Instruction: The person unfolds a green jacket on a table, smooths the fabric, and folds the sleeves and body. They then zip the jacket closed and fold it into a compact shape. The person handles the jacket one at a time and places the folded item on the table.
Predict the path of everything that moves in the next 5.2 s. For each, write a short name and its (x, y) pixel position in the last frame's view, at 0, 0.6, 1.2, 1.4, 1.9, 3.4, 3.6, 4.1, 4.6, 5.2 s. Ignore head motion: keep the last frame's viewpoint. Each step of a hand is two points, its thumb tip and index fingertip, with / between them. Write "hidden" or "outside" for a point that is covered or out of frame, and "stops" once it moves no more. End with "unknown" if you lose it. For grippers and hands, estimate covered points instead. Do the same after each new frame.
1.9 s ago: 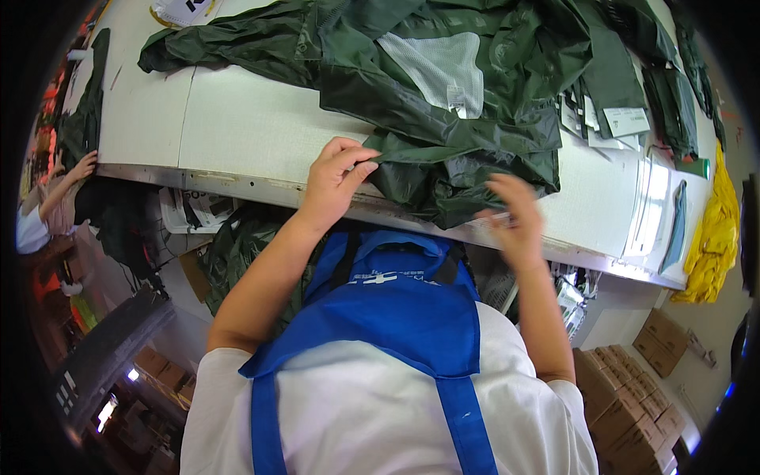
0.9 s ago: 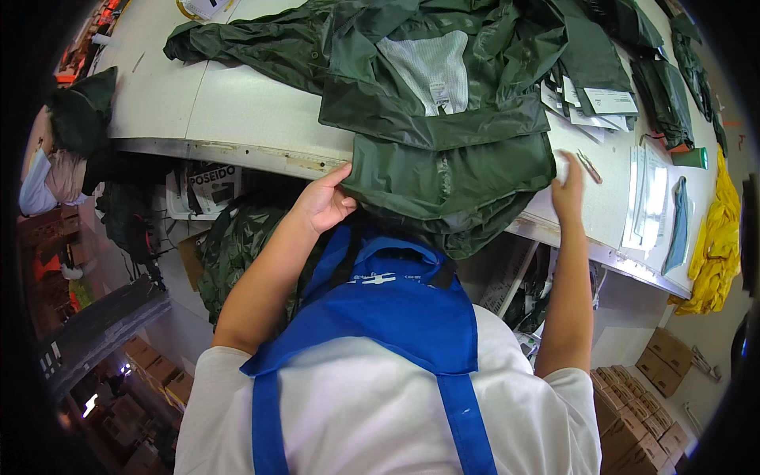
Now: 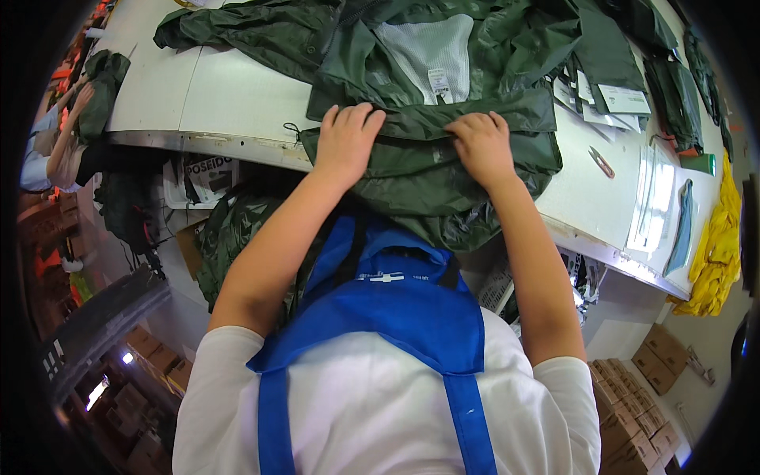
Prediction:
dark green rain jacket: (427, 83) (420, 74) (412, 76) (407, 74) (408, 71) (411, 46) (413, 22) outside outside (424, 4)
left hand: (367, 136)/(381, 115) (357, 87)/(352, 86) (344, 170)/(340, 163) (333, 143)/(329, 138) (353, 164)/(346, 145) (420, 162)/(431, 137) (423, 158)/(425, 148) (417, 152)/(412, 141) (408, 149)/(406, 143) (398, 137)/(400, 122)
right hand: (457, 141)/(453, 125) (448, 97)/(457, 80) (414, 201)/(415, 166) (413, 202)/(412, 167) (398, 204)/(398, 174) (449, 169)/(449, 160) (441, 155)/(454, 147) (435, 171)/(432, 149) (428, 153)/(423, 128) (438, 136)/(433, 118)

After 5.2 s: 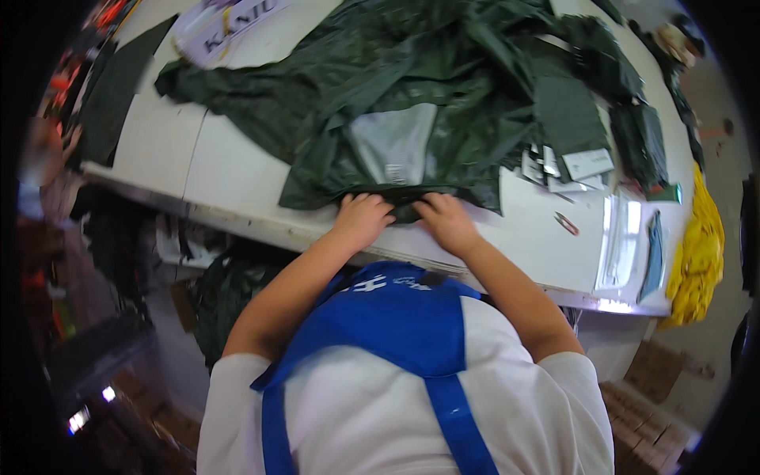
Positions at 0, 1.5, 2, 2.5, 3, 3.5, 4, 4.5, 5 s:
dark green rain jacket: (410, 95) (382, 119) (390, 136) (393, 123) (390, 119) (379, 118) (401, 124) (382, 133) (388, 133)
red-handled thread snips: (566, 223) (566, 223) (566, 223) (566, 223) (566, 223) (566, 223) (566, 223) (556, 231) (457, 180)
left hand: (388, 222)/(389, 208) (385, 219)/(388, 210) (388, 224)/(395, 215) (409, 196)/(414, 190) (438, 207)/(433, 206) (418, 204)/(412, 203) (318, 210)/(286, 189) (357, 223)/(359, 213) (411, 248)/(413, 240)
right hand: (422, 221)/(417, 206) (426, 200)/(421, 191) (411, 176)/(415, 174) (463, 199)/(457, 179) (454, 196)/(455, 185) (454, 199)/(453, 195) (491, 227)/(491, 217) (562, 213)/(565, 207) (448, 177)/(447, 168)

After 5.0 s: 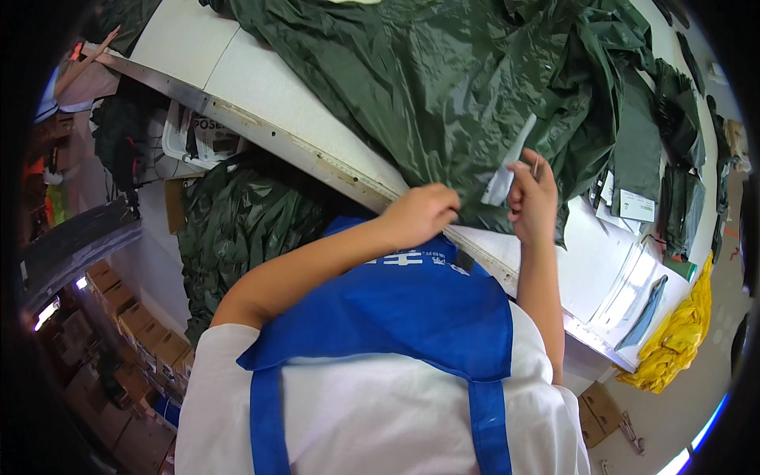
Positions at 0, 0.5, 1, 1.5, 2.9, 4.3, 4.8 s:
dark green rain jacket: (475, 89) (496, 95) (477, 69) (497, 80) (500, 127) (476, 72) (492, 81)
red-handled thread snips: (533, 172) (481, 139) (386, 96) hidden hidden hidden hidden
left hand: (453, 220)/(457, 212) (249, 72)/(206, 67) (333, 94)/(313, 91) (325, 112)/(335, 88) (254, 105)/(258, 84) (419, 101)/(419, 97) (425, 101)/(453, 82)
right hand: (522, 163)/(520, 152) (504, 233)/(502, 198) (412, 81)/(389, 86) (412, 128)/(426, 102) (533, 153)/(550, 150) (523, 117)/(518, 102) (510, 130)/(510, 114)

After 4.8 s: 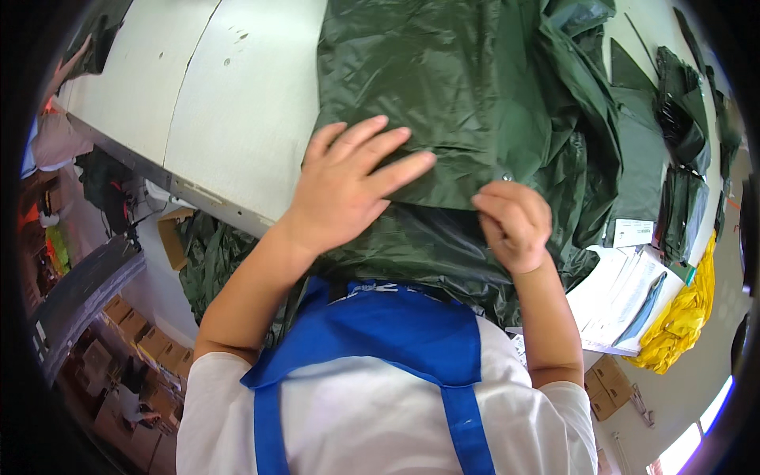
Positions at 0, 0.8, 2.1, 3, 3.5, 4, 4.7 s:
dark green rain jacket: (457, 148) (445, 141) (456, 186) (430, 185) (441, 174) (430, 172) (420, 203)
left hand: (377, 184)/(407, 161) (426, 112)/(420, 77) (306, 182)/(306, 129) (403, 174)/(401, 123) (409, 248)/(410, 251) (407, 264)/(405, 274) (417, 295)/(406, 313)
right hand: (480, 207)/(478, 199) (522, 209)/(555, 171) (654, 218)/(649, 221) (518, 166)/(518, 159) (552, 219)/(556, 225) (534, 231)/(538, 235) (452, 269)/(463, 257)

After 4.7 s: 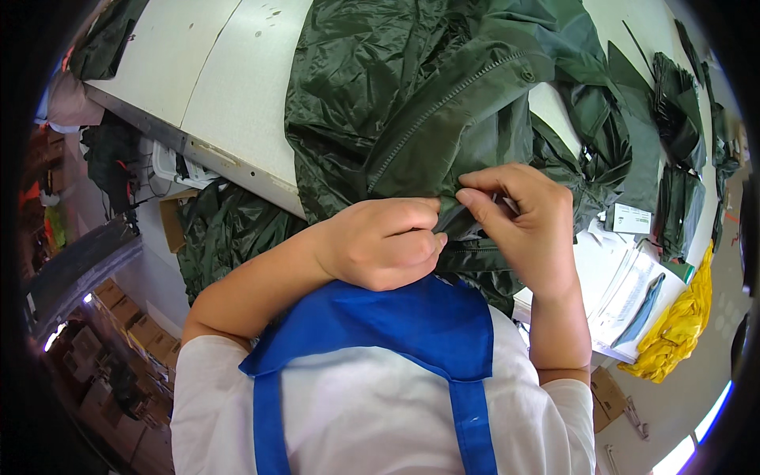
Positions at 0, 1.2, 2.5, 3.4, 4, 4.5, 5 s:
dark green rain jacket: (439, 137) (434, 147) (431, 152) (436, 158) (462, 130) (454, 113) (412, 138)
red-handled thread snips: (508, 207) (487, 223) (469, 201) (484, 220) hidden hidden hidden
left hand: (433, 233)/(423, 246) (433, 242)/(422, 254) (425, 252)/(423, 259) (426, 256)/(428, 262) (402, 207)/(406, 187) outside (272, 158)/(245, 133)
right hand: (469, 198)/(478, 187) (480, 197)/(474, 191) (474, 217)/(465, 170) (483, 234)/(484, 203) (611, 164)/(634, 178) (629, 201)/(636, 199) (650, 204)/(653, 205)

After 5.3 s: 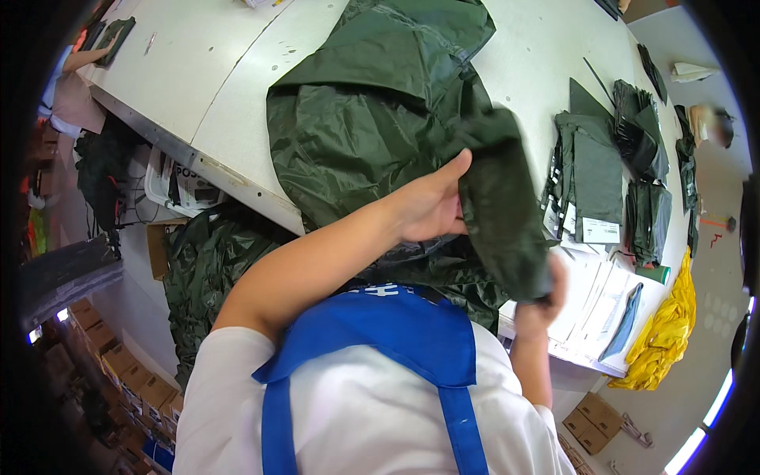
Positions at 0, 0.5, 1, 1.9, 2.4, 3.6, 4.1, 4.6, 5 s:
dark green rain jacket: (398, 154) (423, 178) (400, 174) (394, 201) (399, 202) (402, 160) (455, 156) (466, 176) (480, 205)
red-handled thread snips: hidden (529, 260) (514, 270) (502, 281) (489, 282) hidden (516, 252) hidden hidden
left hand: (469, 160)/(496, 182) (473, 231)/(476, 179) (400, 254)/(436, 201) (442, 262)/(450, 266) (446, 268)/(453, 271) (296, 127)/(293, 109) (370, 118)/(335, 82) (365, 64)/(370, 61) (333, 235)/(325, 228)
right hand: (510, 281)/(538, 253) (541, 227)/(526, 219) (488, 261)/(500, 230) (487, 291)/(514, 261) (473, 294)/(495, 267) (511, 256)/(516, 240) (510, 248)/(538, 222) (512, 298)/(519, 297) (642, 295)/(657, 291)

